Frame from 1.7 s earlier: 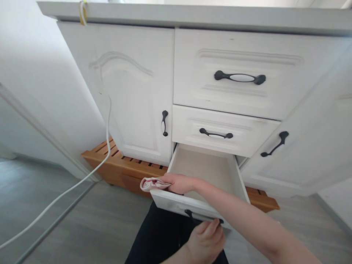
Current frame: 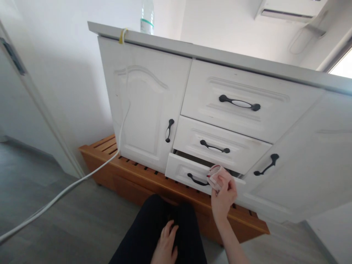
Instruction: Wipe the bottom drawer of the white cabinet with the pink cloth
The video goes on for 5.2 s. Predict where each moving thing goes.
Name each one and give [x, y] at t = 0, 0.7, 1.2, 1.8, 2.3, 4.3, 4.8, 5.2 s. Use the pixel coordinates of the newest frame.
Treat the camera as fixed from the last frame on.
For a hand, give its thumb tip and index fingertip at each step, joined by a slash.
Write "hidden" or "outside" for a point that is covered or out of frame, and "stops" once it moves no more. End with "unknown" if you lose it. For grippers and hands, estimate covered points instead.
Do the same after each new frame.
pink patterned cloth: [217, 177] [166, 157] [200, 169] [216, 172] [167, 166] [180, 179] [220, 197] [239, 251]
right hand: [218, 186]/[219, 176] [165, 157]/[163, 155] [211, 174]/[201, 170] [223, 179]/[217, 171] [168, 168]/[165, 164] [185, 179]/[177, 176] [226, 198]/[217, 192] [240, 253]/[235, 251]

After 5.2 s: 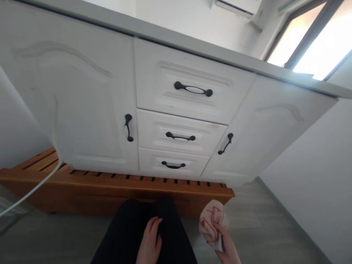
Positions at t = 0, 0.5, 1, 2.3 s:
pink patterned cloth: [213, 221] [200, 225] [193, 224] hidden
left hand: [157, 237]/[162, 221] [190, 230]/[191, 217] [189, 235]/[188, 218] [181, 159]/[185, 148]
right hand: [213, 223]/[210, 223] [199, 227]/[194, 225] [191, 225]/[194, 212] unknown

